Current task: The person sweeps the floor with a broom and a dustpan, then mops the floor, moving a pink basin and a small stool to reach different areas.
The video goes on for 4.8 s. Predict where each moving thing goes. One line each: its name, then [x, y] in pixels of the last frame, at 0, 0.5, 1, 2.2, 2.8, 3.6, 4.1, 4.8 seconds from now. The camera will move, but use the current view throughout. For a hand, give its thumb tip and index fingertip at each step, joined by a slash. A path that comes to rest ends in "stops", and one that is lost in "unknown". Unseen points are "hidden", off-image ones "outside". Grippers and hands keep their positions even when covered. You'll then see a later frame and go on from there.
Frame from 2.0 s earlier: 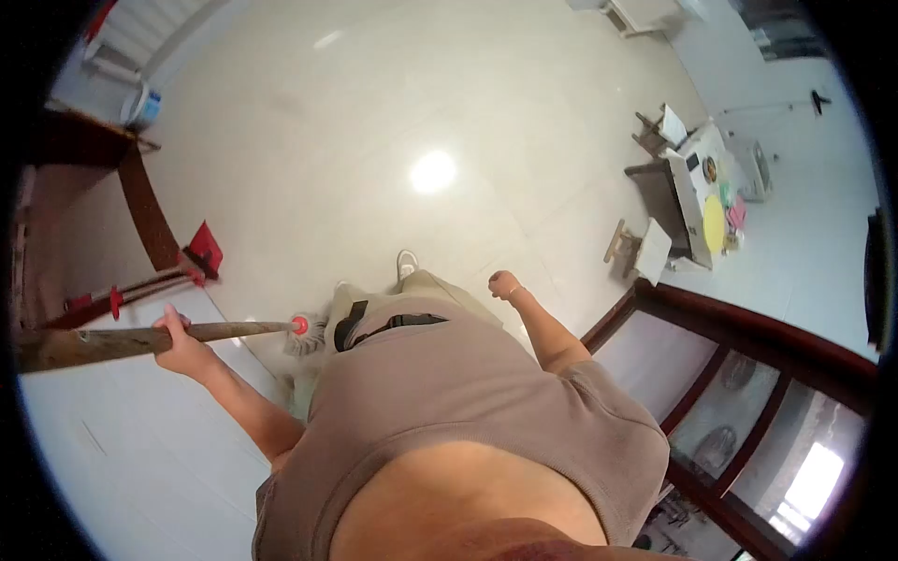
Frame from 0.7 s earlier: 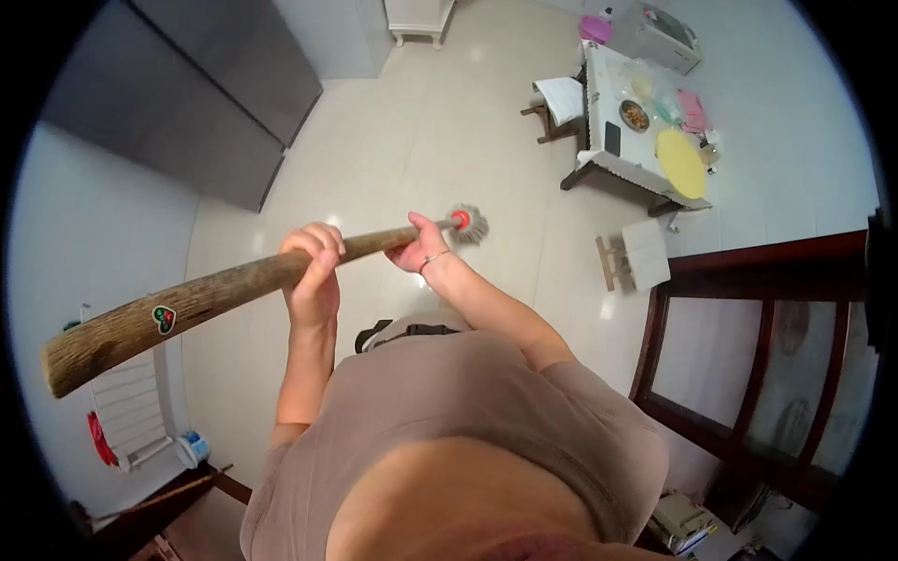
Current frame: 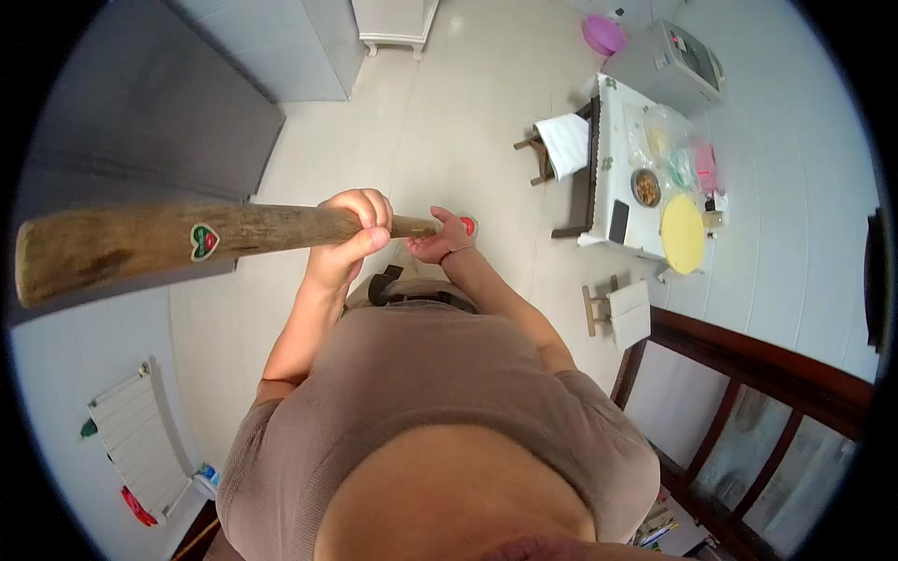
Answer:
wooden-handled string mop: [401, 226] [457, 24] outside outside outside outside outside outside
left hand: [388, 233]/[366, 232] outside outside outside outside outside outside outside
right hand: [433, 203]/[416, 213] [467, 39]/[455, 50] outside outside outside outside outside outside

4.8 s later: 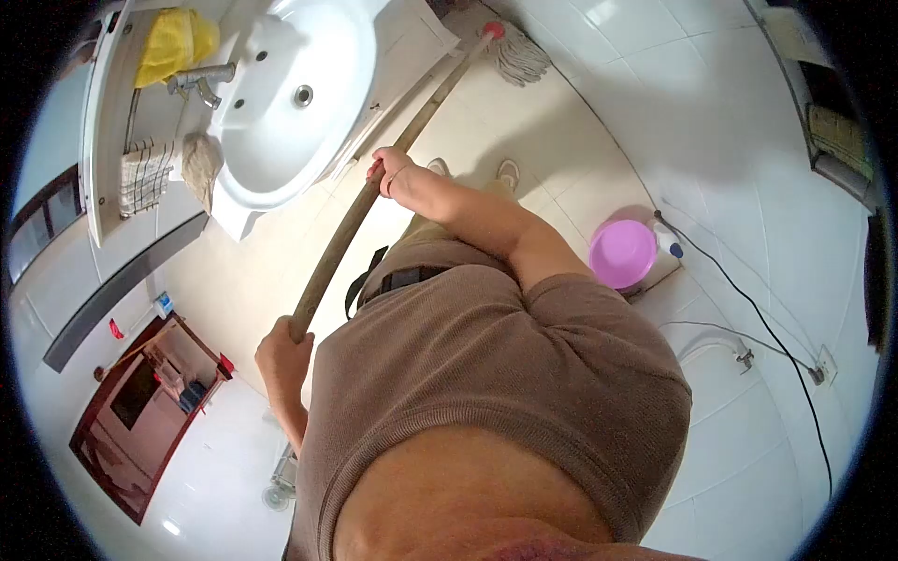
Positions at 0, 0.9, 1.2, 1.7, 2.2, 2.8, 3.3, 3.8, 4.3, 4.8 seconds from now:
wooden-handled string mop: [400, 146] [418, 152] [477, 171] [526, 197] [418, 207] [332, 251] [299, 265] [406, 201] [493, 222] [386, 219]
left hand: [307, 331]/[295, 324] [318, 257]/[309, 239] [351, 233]/[347, 225] [430, 207]/[430, 200] [316, 278]/[313, 269] [283, 355]/[276, 348] [256, 378]/[248, 371] [311, 299]/[303, 284] [397, 262]/[393, 256] [297, 305]/[295, 293]
right hand: [373, 149]/[377, 152] [435, 106]/[439, 112] [490, 133]/[491, 141] [549, 169]/[545, 174] [446, 171]/[445, 171] [347, 216]/[347, 217] [301, 239]/[303, 242] [421, 162]/[417, 168] [517, 186]/[510, 191] [411, 177]/[407, 180]

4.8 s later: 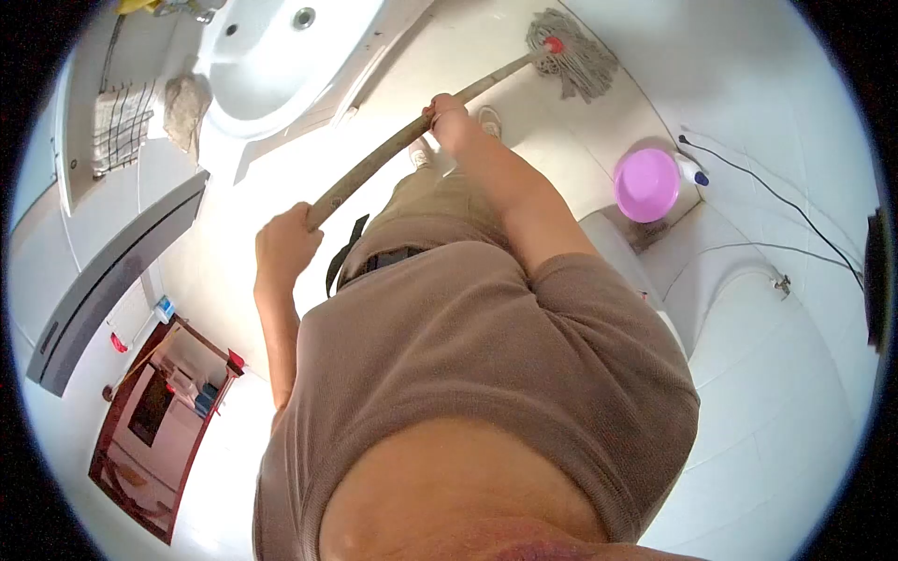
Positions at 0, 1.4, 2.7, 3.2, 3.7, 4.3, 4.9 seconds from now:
wooden-handled string mop: [415, 129] [499, 94] [313, 201] [276, 251] [381, 189] [406, 173] [296, 261]
left hand: [313, 231]/[308, 217] [394, 139]/[384, 129] [276, 314]/[271, 308] [233, 376]/[225, 367] [290, 294]/[285, 289] [319, 257]/[315, 245] [283, 370]/[280, 366]
right hand: [433, 96]/[428, 101] [515, 75]/[513, 79] [325, 160]/[327, 161] [275, 222]/[279, 228] [392, 151]/[395, 155] [436, 130]/[434, 133] [295, 234]/[299, 239]

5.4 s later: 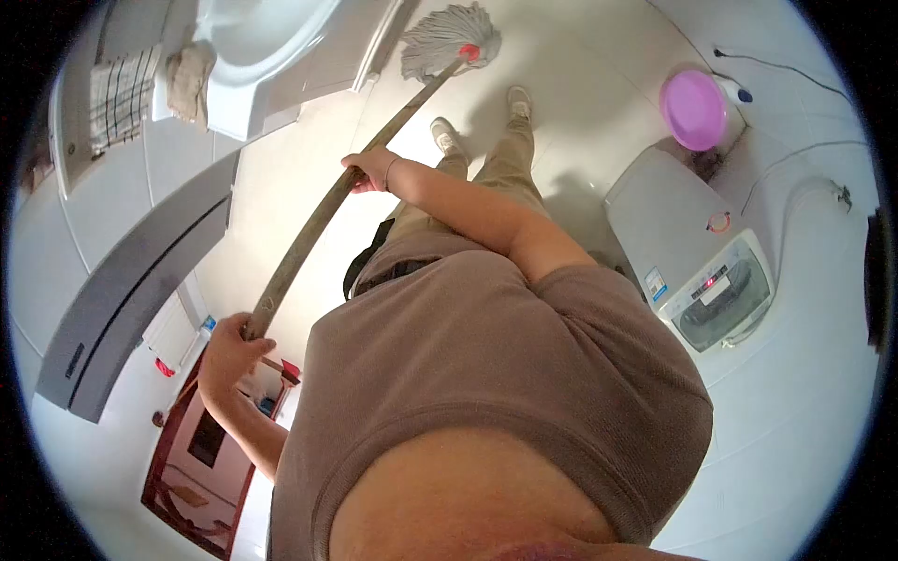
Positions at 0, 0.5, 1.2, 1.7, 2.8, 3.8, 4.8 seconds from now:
wooden-handled string mop: [344, 185] [525, 101] [417, 151] [436, 128] [620, 80] [571, 38] [531, 82]
left hand: [268, 341]/[262, 330] [430, 187]/[412, 182] [296, 250]/[292, 236] [303, 203]/[304, 191] [457, 55]/[454, 52] outside outside
right hand: [340, 160]/[346, 166] [523, 76]/[525, 82] [430, 121]/[427, 125] [454, 95]/[452, 100] [593, 93]/[580, 103] [653, 117]/[643, 121] [677, 107]/[675, 103]

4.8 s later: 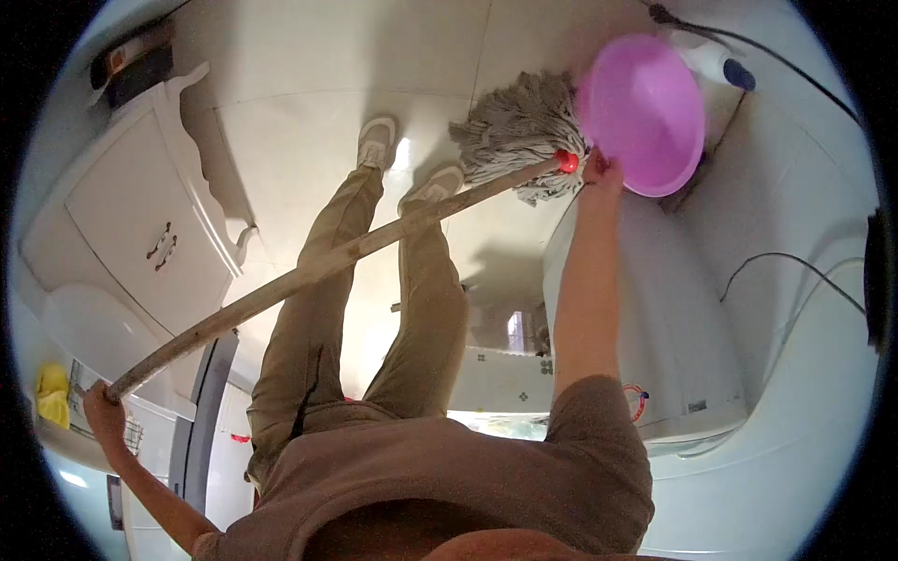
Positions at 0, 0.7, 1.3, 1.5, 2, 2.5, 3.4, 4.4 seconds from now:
wooden-handled string mop: [358, 248] [340, 283] [330, 292] [331, 291] [335, 280] [357, 281] [531, 296] [321, 344]
pink plastic basin: [643, 115] [474, 25] outside outside [438, 22] stops
left hand: [105, 390]/[104, 392] [138, 397]/[135, 400] [144, 397]/[142, 396] [141, 394]/[139, 393] [132, 393]/[130, 394] [174, 416]/[168, 419] [416, 404]/[395, 406] [246, 466]/[240, 459]
right hand: [615, 147]/[612, 139] [546, 39]/[553, 29] outside outside [480, 50]/[515, 26] [382, 241]/[386, 245] [577, 213]/[577, 216] [322, 301]/[338, 292]

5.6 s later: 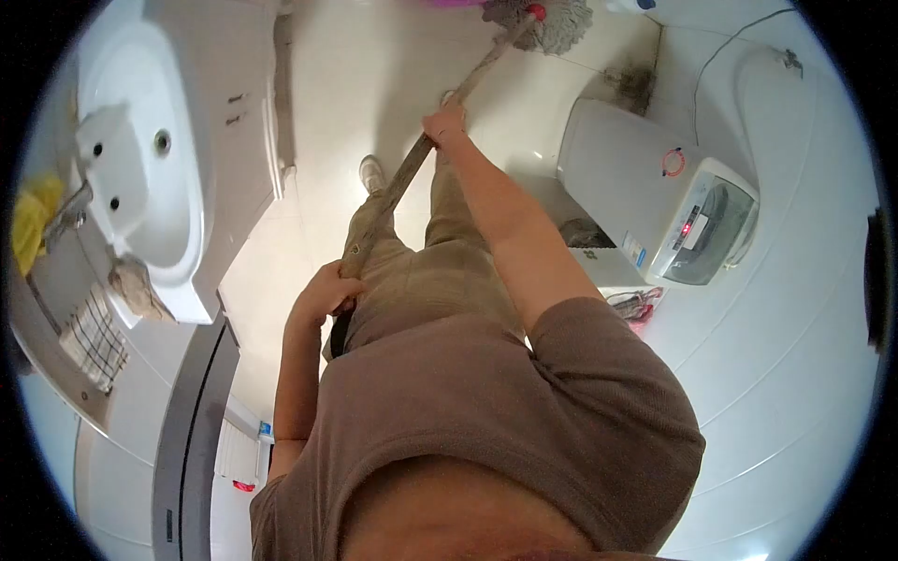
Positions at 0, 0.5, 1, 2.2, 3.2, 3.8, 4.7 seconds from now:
wooden-handled string mop: [421, 149] [297, 289] [380, 197] [290, 279] [370, 277] [381, 300] [334, 311]
left hand: [361, 282]/[357, 277] [258, 426]/[250, 416] [278, 339]/[273, 321] [274, 411]/[267, 404] [269, 421]/[259, 402] [278, 395]/[279, 387] [235, 409]/[235, 401]
right hand: [431, 130]/[439, 117] [292, 260]/[298, 262] [379, 161]/[382, 165] [295, 230]/[300, 229] [371, 223]/[373, 225] [398, 246]/[397, 248] [343, 255]/[343, 258]

